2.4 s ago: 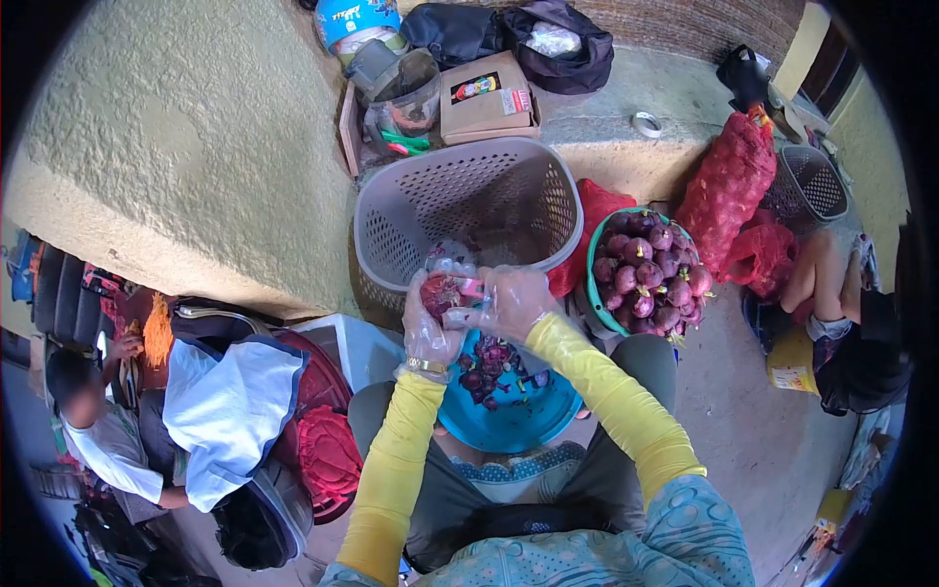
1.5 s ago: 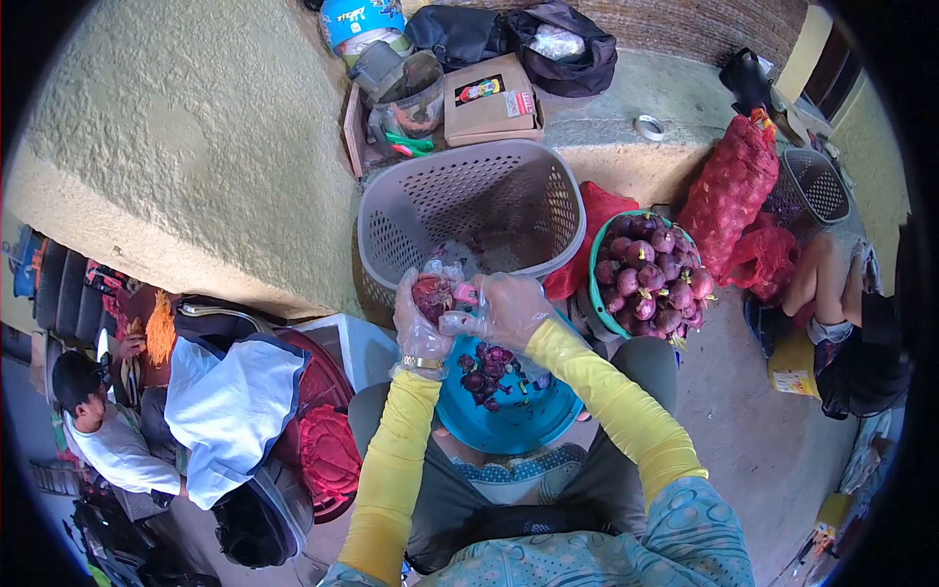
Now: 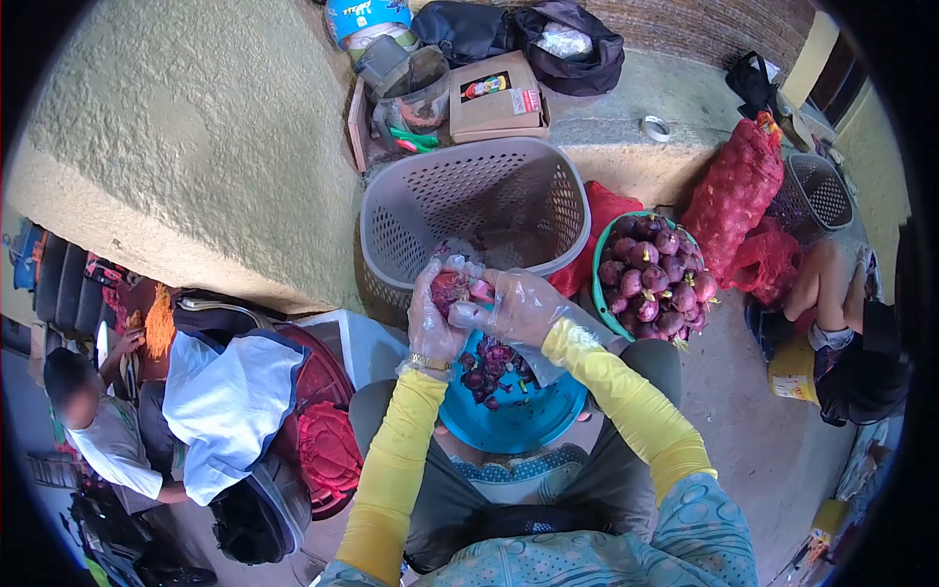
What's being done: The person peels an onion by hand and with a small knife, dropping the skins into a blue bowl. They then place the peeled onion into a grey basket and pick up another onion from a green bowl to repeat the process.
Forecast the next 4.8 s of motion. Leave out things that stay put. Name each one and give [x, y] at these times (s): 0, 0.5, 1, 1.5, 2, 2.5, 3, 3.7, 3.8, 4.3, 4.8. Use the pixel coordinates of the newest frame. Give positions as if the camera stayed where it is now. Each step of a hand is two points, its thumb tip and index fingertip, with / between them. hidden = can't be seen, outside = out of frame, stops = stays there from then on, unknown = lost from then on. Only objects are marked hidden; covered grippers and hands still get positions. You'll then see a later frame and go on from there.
left hand: [432, 265]/[449, 262] [445, 277]/[453, 267] [420, 278]/[436, 274] [430, 272]/[452, 265] [424, 273]/[445, 265] [424, 271]/[450, 267] [421, 264]/[456, 265] [403, 277]/[439, 272] [405, 274]/[445, 268] [404, 276]/[447, 262] [421, 266]/[467, 268]
right hand: [460, 321]/[475, 285] [463, 321]/[490, 293] [454, 316]/[472, 304] [461, 321]/[490, 291] [458, 318]/[474, 302] [461, 325]/[484, 297] [467, 323]/[484, 291] [455, 326]/[475, 309] [457, 321]/[476, 303] [457, 315]/[471, 297] [465, 323]/[478, 284]

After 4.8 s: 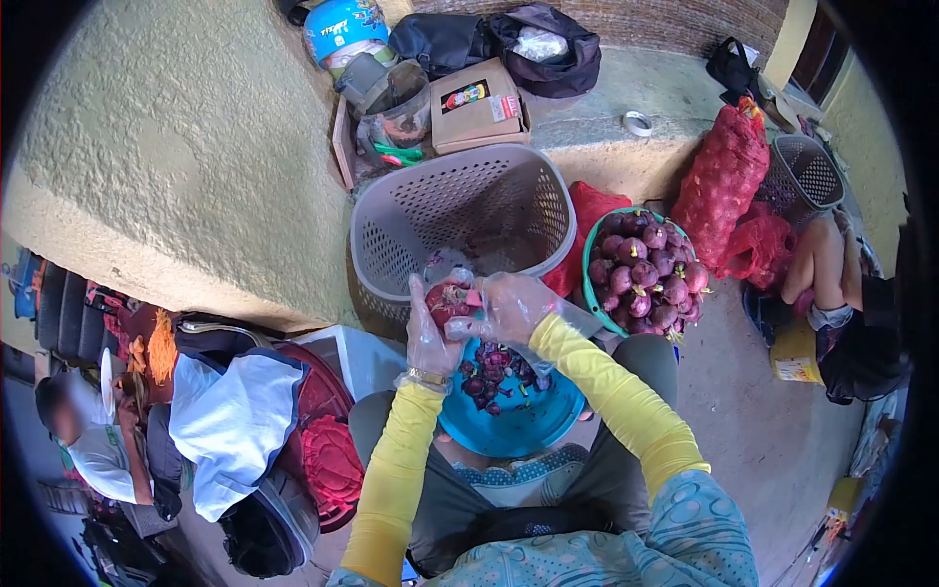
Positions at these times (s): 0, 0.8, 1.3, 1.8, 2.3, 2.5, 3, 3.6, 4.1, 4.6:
red onion: [446, 302] [443, 300] [436, 298] [444, 298] [432, 296] [440, 294] [431, 295] [403, 295] [398, 277] [397, 280]
pink utility knife: [477, 298] [477, 296] [467, 304] [476, 297] [466, 304] [473, 294] [462, 305] [491, 343] [503, 290] [489, 278]
left hand: [408, 278]/[453, 277] [394, 274]/[448, 271] [389, 293]/[433, 273] [398, 277]/[448, 272] [385, 288]/[428, 269] [396, 276]/[440, 260] [391, 288]/[426, 273] [361, 279]/[397, 267] [361, 271]/[391, 259] [354, 271]/[397, 257]
right hand: [453, 331]/[465, 292] [455, 316]/[472, 296] [446, 322]/[465, 308] [453, 322]/[468, 287] [444, 314]/[453, 310] [448, 309]/[461, 297] [437, 310]/[445, 316] [489, 358]/[514, 337] [493, 282]/[488, 288] [483, 279]/[475, 270]

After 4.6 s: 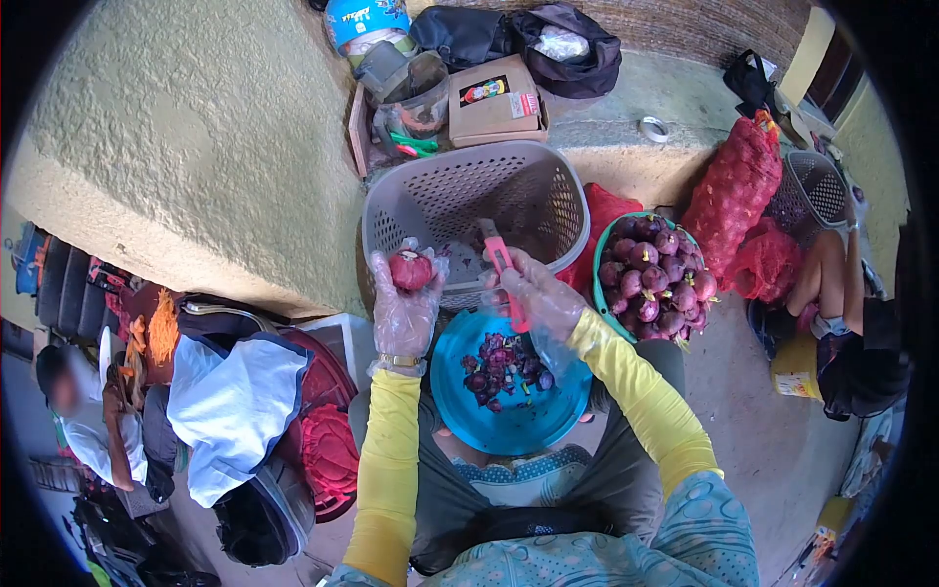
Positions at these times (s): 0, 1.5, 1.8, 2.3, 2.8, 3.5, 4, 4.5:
red onion: [411, 270] [454, 285] stops
left hand: [368, 259]/[411, 247] [421, 250]/[472, 255] [421, 252]/[474, 258] [425, 251]/[477, 259] [427, 253]/[478, 261] [413, 254]/[462, 264] [419, 254]/[471, 262] [419, 254]/[472, 263]
right hand: [499, 274]/[490, 265] [479, 294]/[499, 288] [482, 293]/[501, 285] [484, 293]/[498, 285] [483, 293]/[501, 288] [477, 310]/[506, 293] [476, 303]/[509, 287] [478, 300]/[510, 287]

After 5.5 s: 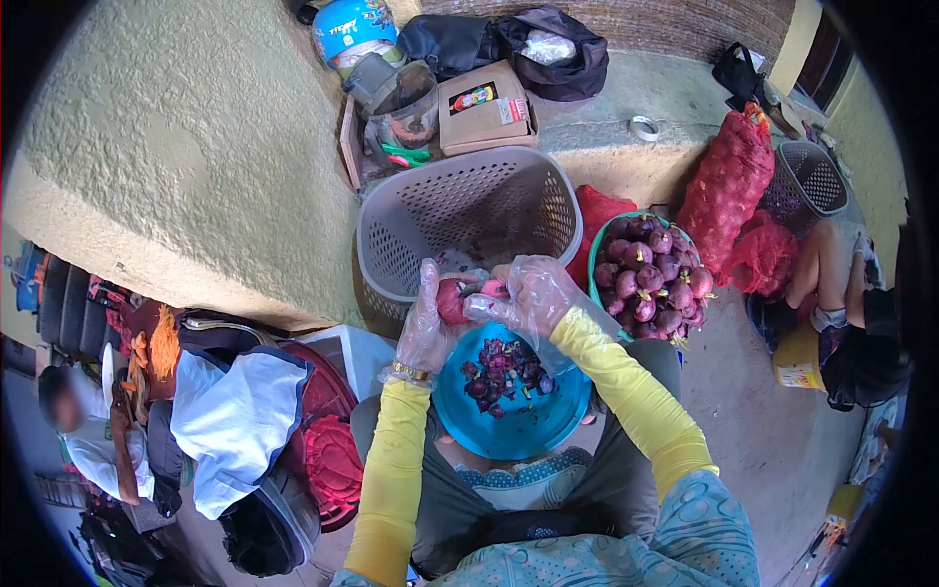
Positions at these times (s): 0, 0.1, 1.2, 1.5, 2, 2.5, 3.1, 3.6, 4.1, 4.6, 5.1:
red onion: [455, 299] [456, 300] [454, 299] [454, 300] [454, 299] [429, 289] [408, 286] [410, 287] [418, 287] [426, 288] [437, 279]
pink utility knife: [496, 288] [495, 288] [499, 286] [499, 287] [497, 292] [509, 284] [503, 270] [478, 261] [481, 260] [481, 262] [495, 262]
left hand: [421, 265]/[471, 279] [421, 266]/[472, 276] [420, 266]/[471, 276] [419, 267]/[471, 276] [421, 266]/[469, 279] [388, 265]/[438, 267] [367, 271]/[413, 261] [368, 270]/[418, 262] [377, 269]/[429, 262] [384, 269]/[439, 261] [399, 264]/[441, 254]
right hand: [474, 310]/[506, 289] [474, 311]/[506, 290] [477, 308]/[512, 287] [476, 308]/[510, 289] [475, 314]/[506, 295] [496, 277]/[500, 279] [501, 256]/[483, 251] [489, 262]/[474, 284] [492, 264]/[476, 278] [488, 271]/[472, 280] [490, 270]/[487, 261]

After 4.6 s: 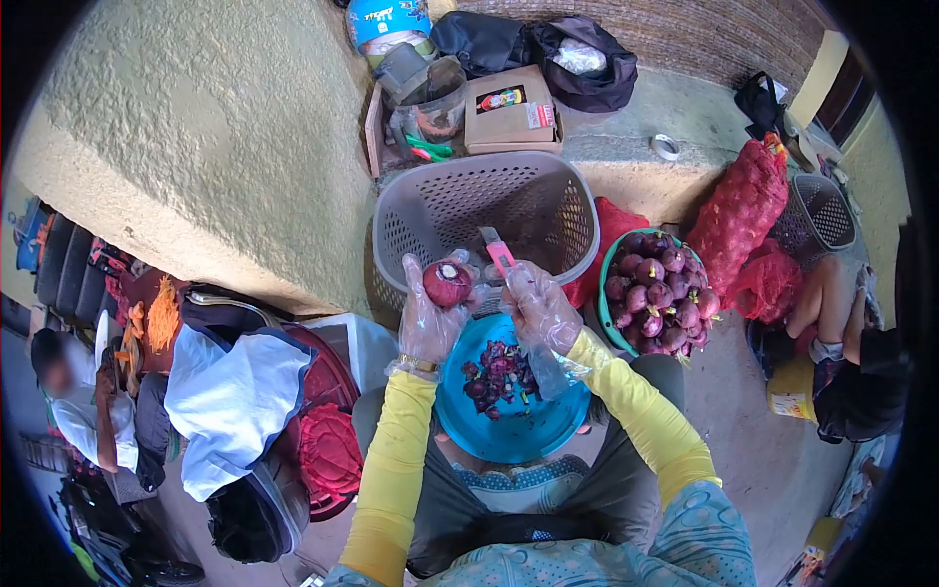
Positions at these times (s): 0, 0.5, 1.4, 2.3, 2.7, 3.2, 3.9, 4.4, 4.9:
red onion: [446, 283] [458, 275] [484, 283] [480, 267] [455, 265] [476, 270] [440, 261] stops
pink utility knife: [505, 263] [519, 264] [536, 269] [527, 275] [524, 284] [522, 278] [512, 298] [517, 307] [522, 291]
left hand: [405, 260]/[461, 258] [421, 257]/[464, 251] [464, 269]/[491, 266] [460, 264]/[489, 256] [434, 257]/[461, 253] [462, 266]/[490, 257] [440, 264]/[444, 250] [437, 265]/[433, 246] [452, 282]/[436, 244]
right hand: [512, 272]/[494, 280] [515, 272]/[510, 263] [509, 285]/[532, 280] [497, 288]/[505, 285] [495, 302]/[506, 308] [493, 292]/[498, 284] [499, 306]/[501, 304] [501, 325]/[508, 330] [512, 299]/[512, 295]

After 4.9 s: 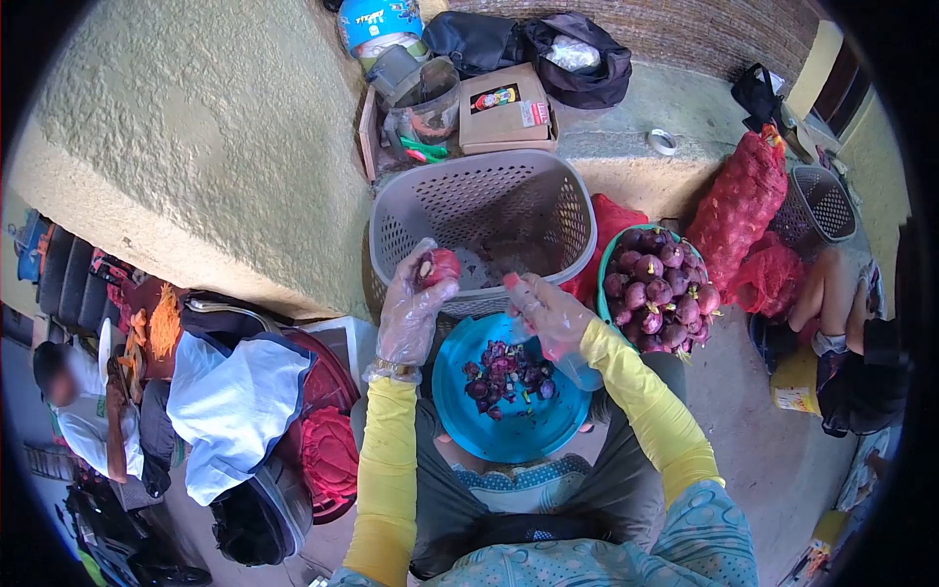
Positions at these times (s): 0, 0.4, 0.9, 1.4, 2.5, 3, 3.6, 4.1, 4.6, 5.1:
red onion: [437, 269] [457, 280] [474, 288] [475, 288] [478, 283] [482, 273] [480, 269] stops
pink utility knife: [518, 291] [520, 274] [518, 282] [516, 284] [522, 279] [526, 274] [528, 270] [522, 270] stops
left hand: [446, 284]/[430, 246] [473, 305]/[454, 248] [488, 315]/[473, 260] [490, 318]/[476, 263] [487, 312]/[476, 256] [487, 304]/[478, 241] [483, 297]/[476, 238] [491, 299]/[465, 251] [490, 296]/[463, 251] [484, 285]/[465, 246]
right hand: [508, 299]/[508, 295] [502, 294]/[515, 264] [497, 318]/[521, 282] [495, 320]/[522, 285] [498, 313]/[535, 285] [497, 309]/[530, 277] [501, 300]/[532, 279] [506, 296]/[535, 270] stops

